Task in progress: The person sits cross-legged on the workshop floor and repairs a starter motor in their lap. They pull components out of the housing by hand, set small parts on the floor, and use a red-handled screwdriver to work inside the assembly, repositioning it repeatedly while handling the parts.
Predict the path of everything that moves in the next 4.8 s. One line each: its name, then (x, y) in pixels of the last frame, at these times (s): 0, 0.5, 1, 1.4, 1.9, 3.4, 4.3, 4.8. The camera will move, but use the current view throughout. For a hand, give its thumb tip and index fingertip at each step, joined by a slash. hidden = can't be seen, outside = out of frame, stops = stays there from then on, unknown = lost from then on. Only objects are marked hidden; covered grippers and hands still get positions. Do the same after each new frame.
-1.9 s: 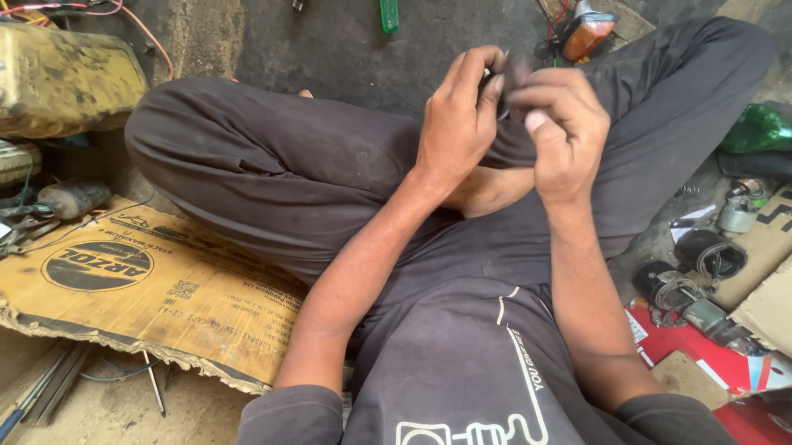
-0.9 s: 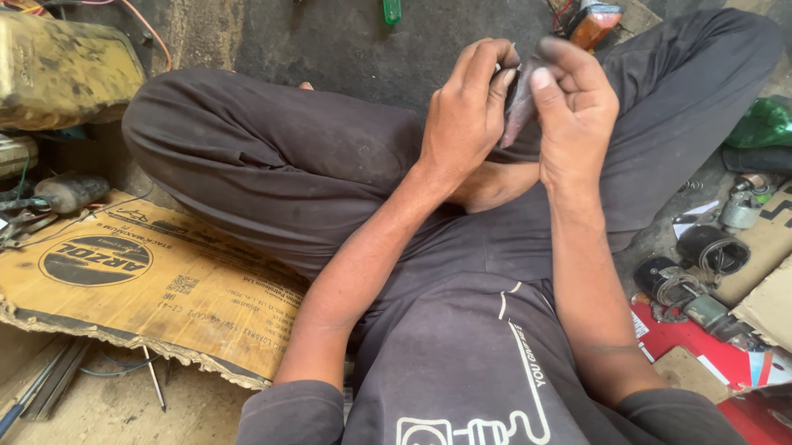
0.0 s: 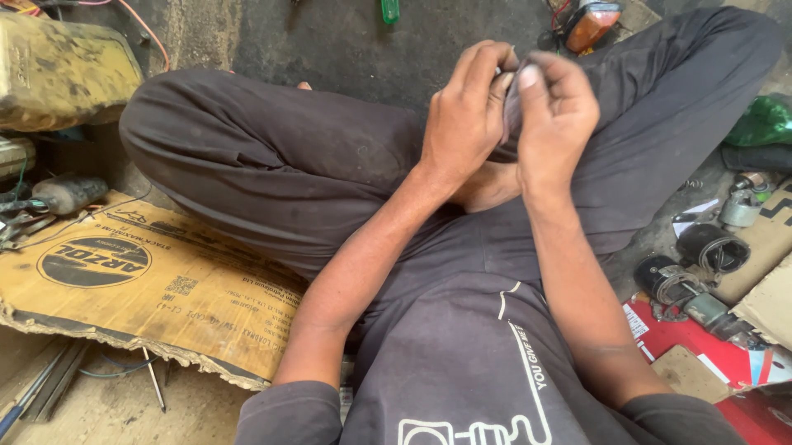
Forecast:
round metal starter motor end cap with brushes: (504, 84) (505, 83) (491, 75) (498, 67) (499, 73) (498, 77) stops
folded piece of gray sandpaper: (514, 101) (512, 104) (500, 96) (506, 80) (513, 85) (505, 89) (499, 98) (499, 97)
left hand: (508, 72)/(506, 54) (508, 73)/(507, 53) (499, 61)/(502, 42) (495, 62)/(496, 44) (497, 58)/(496, 41) (499, 67)/(501, 48) stops
right hand: (530, 70)/(533, 54) (527, 71)/(534, 55) (522, 62)/(524, 49) (516, 57)/(515, 46) (531, 59)/(530, 48) (523, 61)/(522, 55) stops

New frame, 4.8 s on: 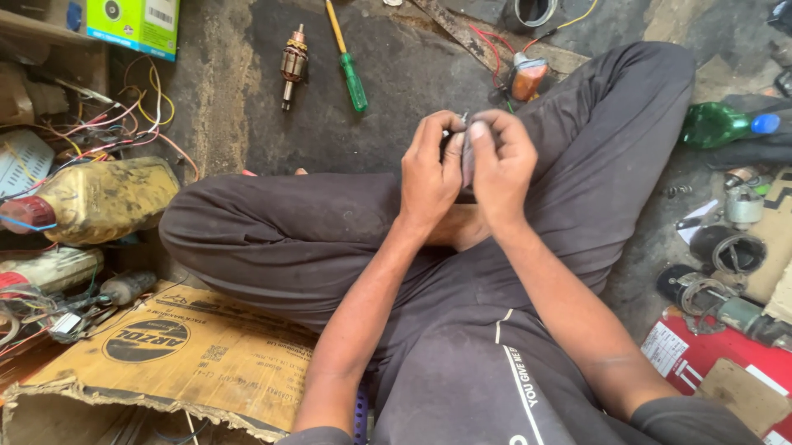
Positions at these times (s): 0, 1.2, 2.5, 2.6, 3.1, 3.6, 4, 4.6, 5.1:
round metal starter motor end cap with brushes: (457, 141) (459, 140) (458, 142) (461, 142) (476, 184) (461, 164) (460, 176) (441, 136) (467, 126)
folded piece of gray sandpaper: (468, 155) (475, 155) (469, 158) (474, 150) (541, 116) (562, 40) hidden hidden hidden
left hand: (458, 133)/(454, 121) (461, 130)/(458, 117) (461, 133)/(457, 119) (461, 136)/(457, 122) (474, 178)/(475, 157) (477, 188)/(468, 149) (469, 176)/(457, 160) (439, 145)/(445, 105) (468, 165)/(437, 100)
right hand: (477, 125)/(476, 116) (489, 127)/(488, 118) (480, 126)/(481, 118) (484, 127)/(483, 121) (554, 88)/(552, 78) (588, 49)/(601, 12) (640, 123)/(669, 126) (411, 18)/(404, 11) (434, 11)/outside

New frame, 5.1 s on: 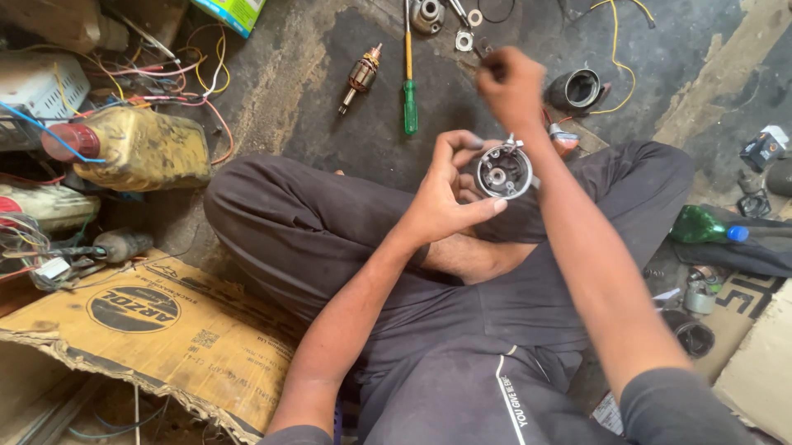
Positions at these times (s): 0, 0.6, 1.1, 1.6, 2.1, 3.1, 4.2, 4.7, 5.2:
round metal starter motor end cap with brushes: (504, 172) (504, 231) (500, 223) (501, 224) (501, 226) (508, 226) (508, 226) (513, 232) (510, 226)
left hand: (496, 206)/(481, 142) (497, 222)/(524, 205) (484, 221)/(512, 185) (485, 220)/(511, 189) (486, 256)/(495, 219) (501, 250)/(503, 228) stops
right hand: (482, 67)/(483, 57) (540, 235)/(547, 222) (505, 229)/(505, 216) (503, 234)/(503, 221) (511, 251)/(504, 227) (522, 252)/(521, 229) (513, 235)/(521, 224) (515, 245)/(522, 235) (515, 231)/(515, 217)

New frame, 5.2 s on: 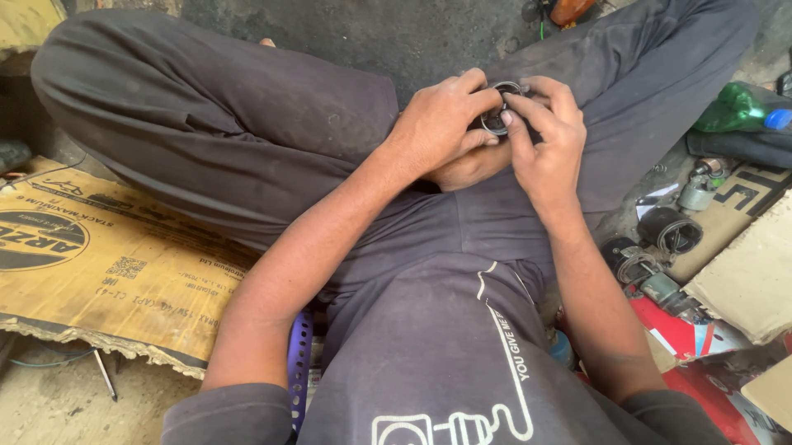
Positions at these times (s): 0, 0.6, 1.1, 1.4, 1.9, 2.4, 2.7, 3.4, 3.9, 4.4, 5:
right hand: (508, 114)/(510, 96) (503, 120)/(515, 116) (502, 123)/(506, 112) (500, 119)/(507, 114) (503, 115)/(511, 104) (502, 113)/(509, 103) (507, 113)/(510, 105) (509, 119)/(509, 109) (507, 125)/(506, 113) stops

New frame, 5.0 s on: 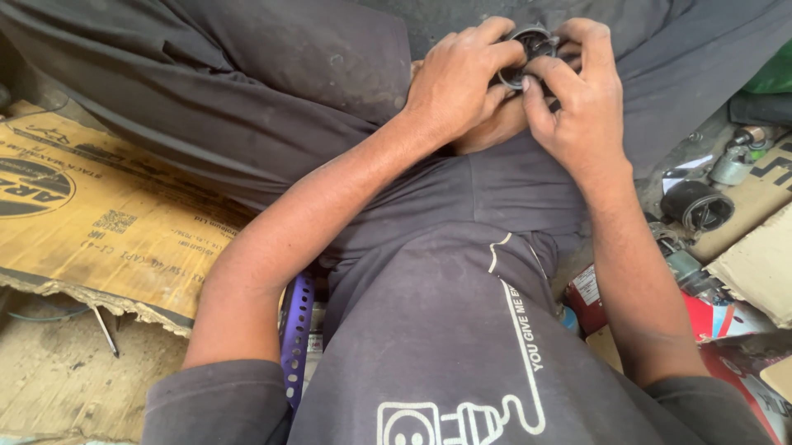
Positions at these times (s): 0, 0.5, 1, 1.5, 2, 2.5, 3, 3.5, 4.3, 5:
round metal starter motor end cap with brushes: (526, 58) (512, 60) (517, 20) outside outside outside outside outside outside outside
left hand: (509, 92)/(516, 64) (497, 88)/(504, 54) (509, 54)/(520, 10) (662, 51)/outside (690, 24)/outside outside outside (587, 20)/outside (580, 32)/outside (561, 19)/outside
right hand: (531, 83)/(535, 70) (522, 89)/(528, 67) (523, 54)/(525, 33) (725, 39)/outside (750, 15)/outside (626, 7)/outside (618, 0)/outside (618, 18)/outside (616, 24)/outside (630, 25)/outside

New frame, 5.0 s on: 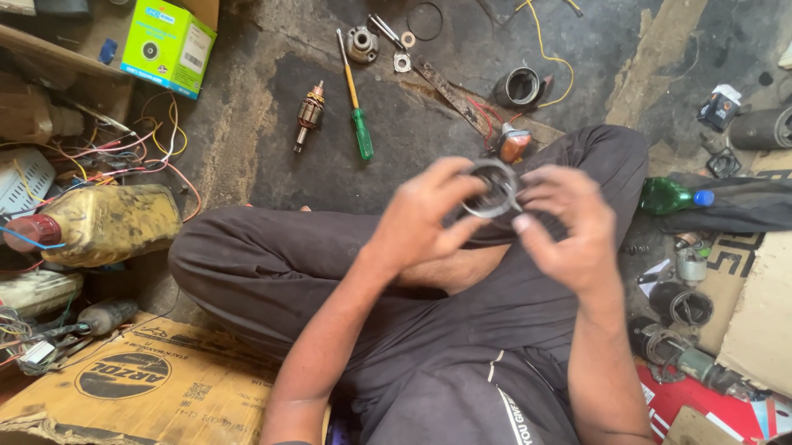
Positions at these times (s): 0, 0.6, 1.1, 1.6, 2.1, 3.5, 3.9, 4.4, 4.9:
round metal starter motor end cap with brushes: (490, 188) (415, 143) (417, 149) (399, 136) (416, 136) (439, 155) (437, 160) (436, 163) (442, 174)
metal test clamp with black cable: outside outside outside outside (553, 73) (516, 149) (479, 148) (473, 181) (468, 182)
left hand: (481, 219)/(479, 186) (427, 174)/(409, 144) (426, 177)/(413, 146) (410, 161)/(396, 133) (422, 165)/(413, 133) (449, 186)/(435, 162) (454, 189)/(435, 165) (455, 191)/(435, 167) (454, 204)/(439, 178)
right hand: (524, 215)/(549, 172) (533, 180)/(540, 159) (578, 24)/(580, 15) outside outside (512, 167)/(511, 138) (491, 131)/(498, 130) (482, 152)/(509, 158) (472, 161)/(497, 160)

